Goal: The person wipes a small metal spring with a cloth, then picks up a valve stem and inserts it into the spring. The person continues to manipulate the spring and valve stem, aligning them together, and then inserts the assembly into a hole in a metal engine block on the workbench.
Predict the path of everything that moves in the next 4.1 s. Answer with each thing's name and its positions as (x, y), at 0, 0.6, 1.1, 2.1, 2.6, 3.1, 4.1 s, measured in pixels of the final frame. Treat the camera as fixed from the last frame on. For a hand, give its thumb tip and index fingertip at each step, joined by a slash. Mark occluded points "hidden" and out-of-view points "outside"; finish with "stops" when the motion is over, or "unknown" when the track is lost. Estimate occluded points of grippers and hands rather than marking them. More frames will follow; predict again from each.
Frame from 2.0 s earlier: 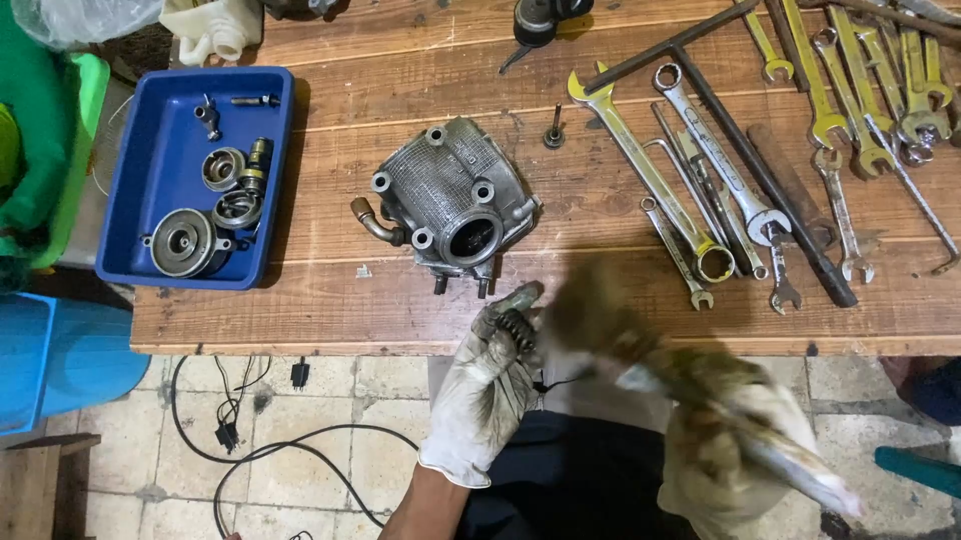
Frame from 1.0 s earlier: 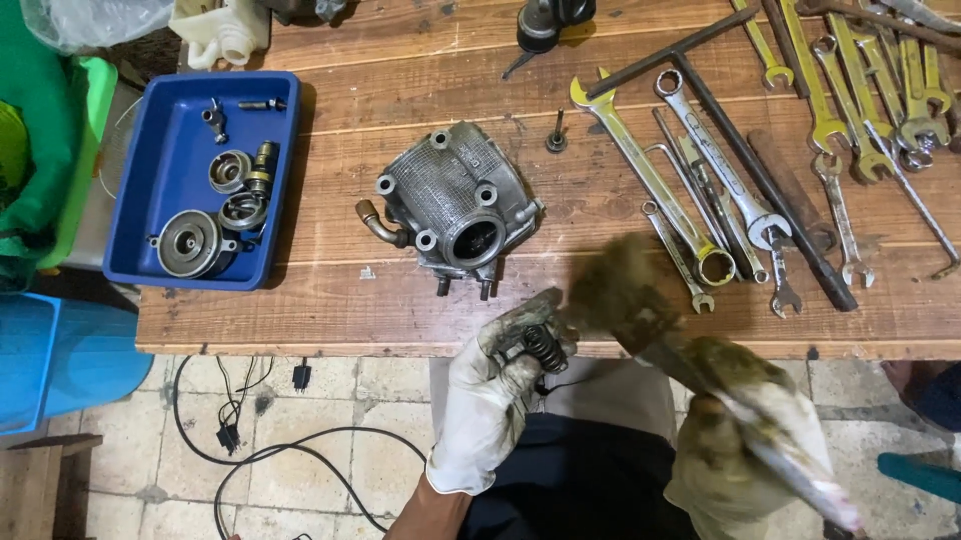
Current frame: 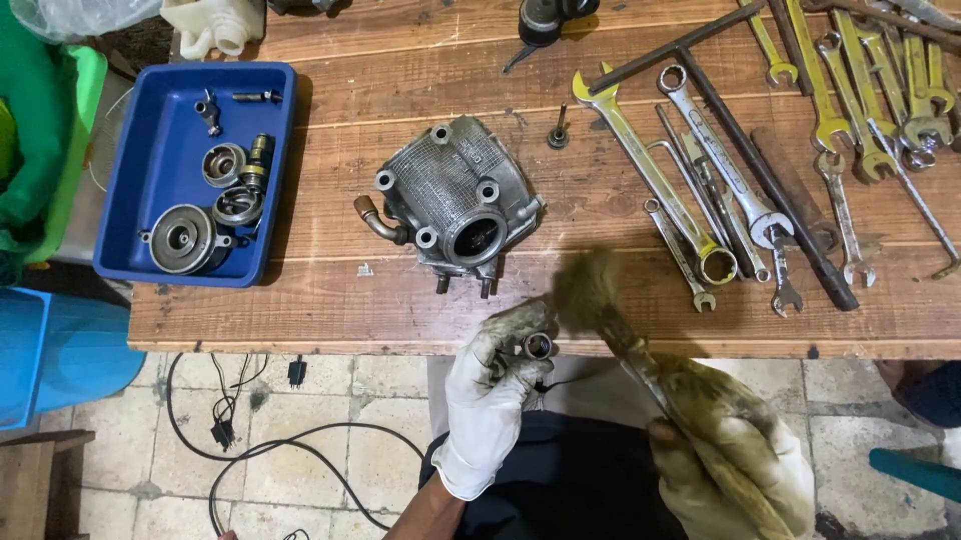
metal coil spring: (536, 347) (540, 359) (536, 349) (530, 347) (515, 330) (527, 340) (537, 343)
left hand: (545, 358)/(532, 319) (539, 375)/(534, 320) (521, 359)/(522, 307) (511, 355)/(523, 310) (504, 346)/(517, 287) (519, 350)/(523, 293) (523, 351)/(526, 303)
right hand: (695, 418)/(693, 384) (627, 381)/(637, 343) (662, 421)/(656, 438) (676, 387)/(638, 389) (660, 451)/(676, 446) (642, 428)/(667, 401) (663, 409)/(719, 384)

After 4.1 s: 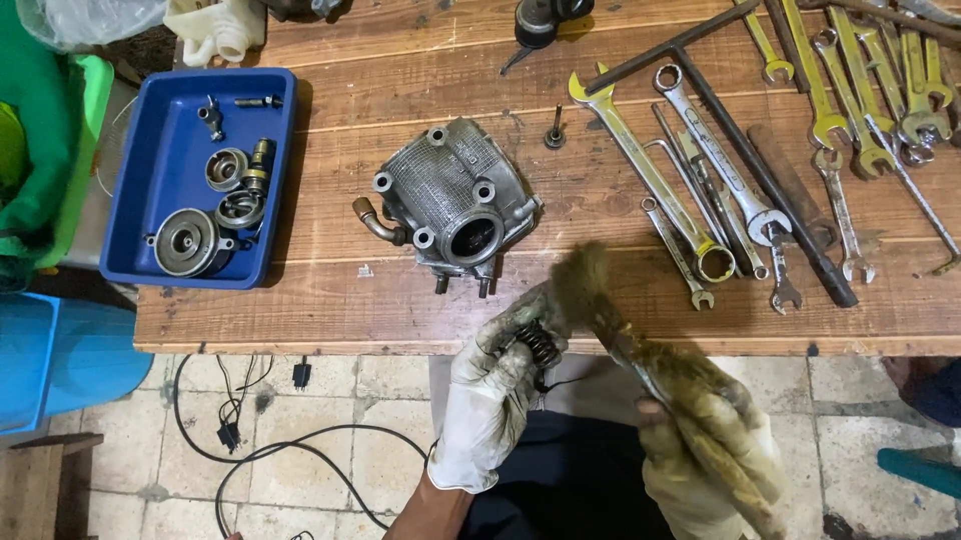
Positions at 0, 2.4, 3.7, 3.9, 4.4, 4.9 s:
metal coil spring: (538, 342) (539, 344) (523, 331) (517, 325) (540, 316) (551, 303)
dirty paintbrush: (656, 378) (664, 393) (652, 398) (635, 400) (682, 387) (667, 355)
left hand: (523, 350)/(526, 302) (535, 356)/(534, 308) (516, 346)/(523, 312) (512, 349)/(515, 306) (516, 316)/(536, 296) (524, 301)/(569, 264)
right hand: (665, 407)/(721, 382) (702, 419)/(691, 429) (685, 429)/(702, 412) (660, 427)/(684, 417) (732, 416)/(681, 401) unknown

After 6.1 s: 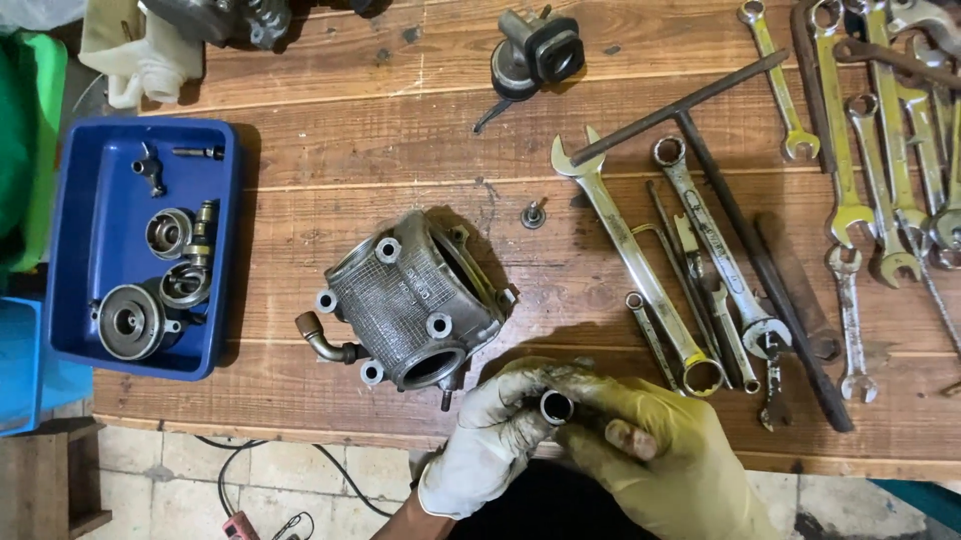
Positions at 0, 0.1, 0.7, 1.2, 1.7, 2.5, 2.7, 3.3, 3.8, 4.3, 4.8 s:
metal coil spring: (556, 407) (557, 400) (555, 364) (554, 354) (560, 380) (492, 461) (484, 467) (475, 456) (486, 435) (495, 428) (493, 426)
dirty paintbrush: (619, 438) (622, 428) (690, 423) (637, 402) (627, 398) (555, 466) (548, 473) (528, 464) (521, 463) (536, 459) (538, 458)
left hand: (547, 418)/(555, 384) (556, 418)/(557, 381) (566, 365)/(562, 336) (568, 359)/(558, 323) (573, 413)/(547, 357) (502, 493)/(494, 420) (501, 496)/(488, 429) (468, 505)/(479, 414) (465, 470)/(450, 426) (465, 440)/(456, 425) (462, 439)/(455, 420)
right hand: (568, 439)/(562, 385) (567, 435)/(563, 377) (691, 424)/(660, 368) (609, 403)/(619, 400) (582, 379)/(579, 365) (509, 437)/(495, 416) (500, 446)/(484, 419) (497, 434)/(500, 444) (501, 431)/(482, 405) (503, 438)/(496, 416) (507, 438)/(527, 466)

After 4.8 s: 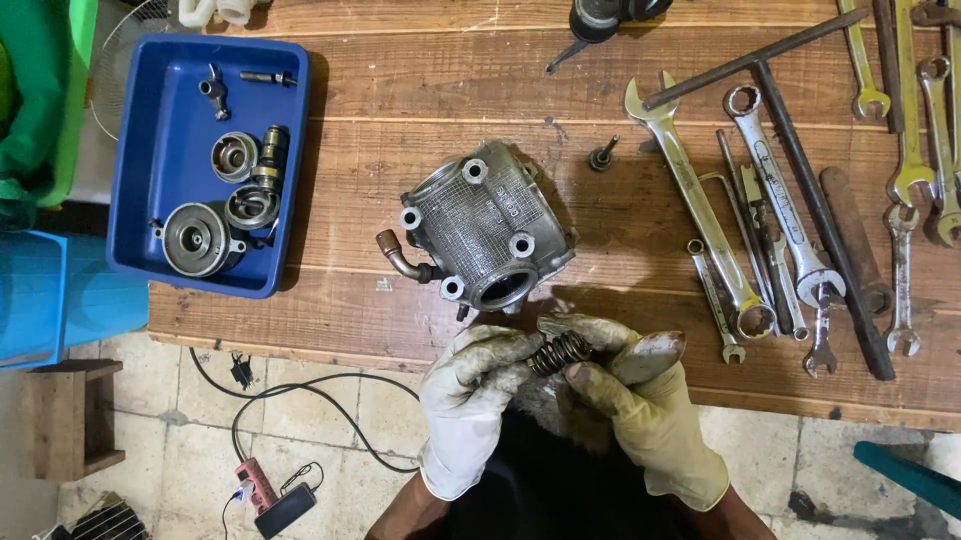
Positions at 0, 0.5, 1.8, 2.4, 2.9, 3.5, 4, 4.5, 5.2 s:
metal coil spring: (559, 354) (557, 355) (559, 362) (556, 354) (547, 360) (540, 355) (539, 351) (645, 301) (615, 317)
dirty paintbrush: (601, 386) (601, 392) (604, 394) (586, 393) (572, 397) (566, 398) (567, 396) (629, 368) (609, 363)
left hand: (529, 364)/(525, 345) (525, 365)/(525, 342) (529, 376)/(526, 352) (558, 384)/(535, 342) (560, 378)/(537, 338) (561, 374)/(535, 344) (553, 367)/(536, 339) (480, 353)/(469, 336) (484, 303)/(406, 254)
right hand: (571, 366)/(589, 393) (573, 372)/(565, 326) (572, 373)/(562, 335) (582, 348)/(577, 344) (569, 343)/(549, 332) (568, 342)/(555, 332) (566, 342)/(551, 328) (661, 300)/(622, 286) (638, 301)/(616, 311)

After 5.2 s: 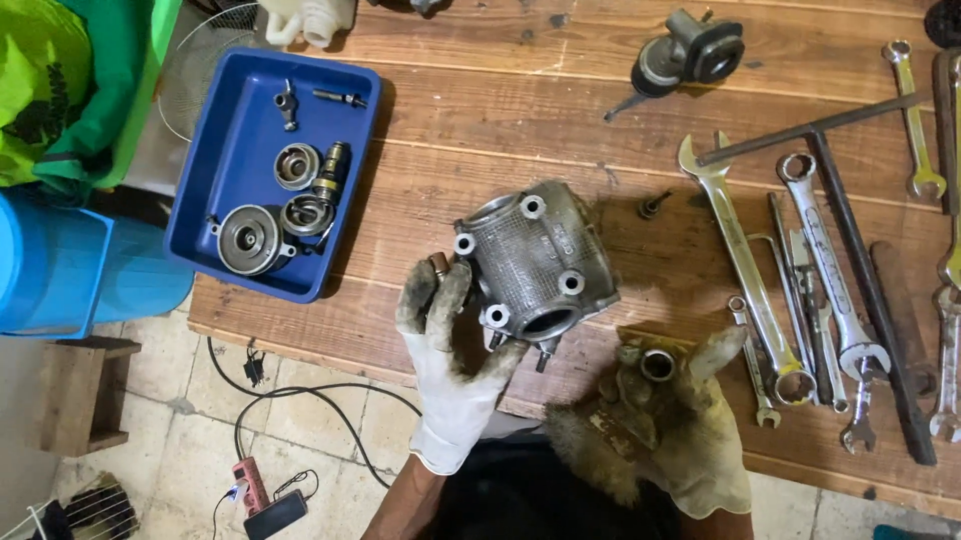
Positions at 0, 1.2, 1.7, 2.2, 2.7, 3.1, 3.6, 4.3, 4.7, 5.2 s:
metal coil spring: (656, 366) (637, 354) (642, 352) (644, 354) (616, 372) (614, 392) (580, 389) (560, 391) (583, 416) (570, 394)
dirty paintbrush: (646, 413) (634, 412) (643, 410) (646, 411) (644, 416) (657, 430) (746, 388) (679, 332) stops
small metal valve stem: (653, 206) (653, 206) (653, 206) (653, 206) (653, 206) (653, 206) (653, 206) (653, 206) (660, 239) (648, 342)
left hand: (525, 335)/(457, 279) (520, 341)/(460, 280) (523, 340)/(462, 278) (522, 339)/(465, 281) (564, 404)/(538, 373) (589, 416)/(589, 377) (574, 411)/(568, 373) (554, 414)/(549, 372) (574, 430)/(582, 397) (553, 414)/(553, 364)
right hand: (682, 354)/(656, 361) (662, 361)/(646, 341) (670, 358)/(631, 338) (667, 364)/(631, 368) (627, 388)/(627, 380) (609, 412)/(617, 374) (778, 350)/(742, 318) (677, 234)/(675, 190) (692, 248)/(663, 215) (665, 358)/(640, 315)

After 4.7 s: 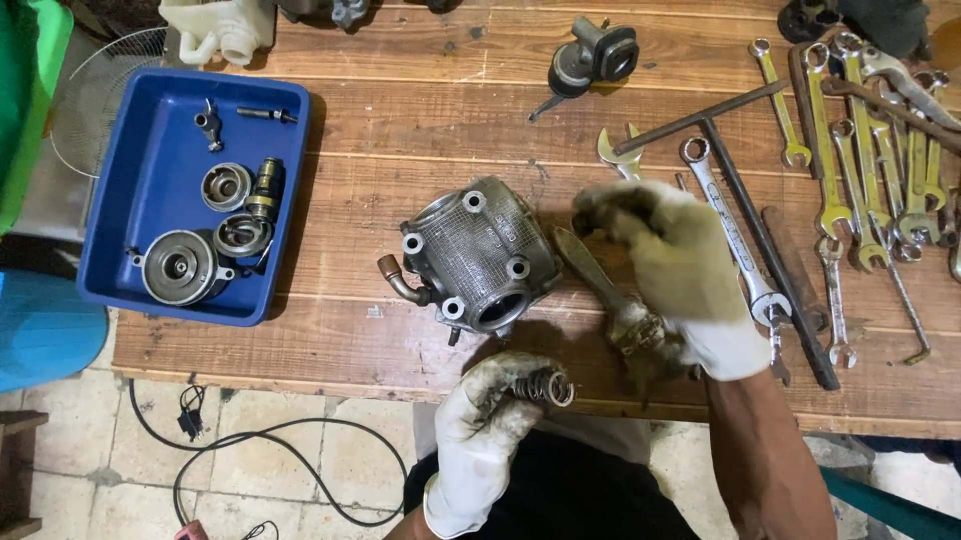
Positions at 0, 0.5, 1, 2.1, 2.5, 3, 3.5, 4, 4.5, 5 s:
metal coil spring: (542, 387) (528, 367) (510, 356) (530, 367) (530, 365) (533, 359) (549, 346) (544, 345) (549, 344) (554, 356)
small metal valve stem: (589, 219) (592, 309) (562, 320) (587, 364) (588, 362) (575, 352) hidden hidden hidden hidden
left hand: (536, 400)/(538, 369) (514, 388)/(508, 343) (497, 379)/(493, 328) (519, 390)/(500, 352) (519, 383)/(504, 348) (522, 376)/(515, 347) (535, 370)/(535, 341) (543, 375)/(526, 343) (546, 373)/(528, 345) (555, 383)/(530, 354)
right hand: (616, 222)/(588, 196) (605, 317)/(579, 283) (575, 367)/(569, 304) (562, 380)/(562, 338) (561, 380)/(550, 339) (567, 359)/(554, 338) (574, 342)/(560, 318) (571, 348)/(557, 313) (578, 343)/(561, 311) (585, 349)/(571, 318)

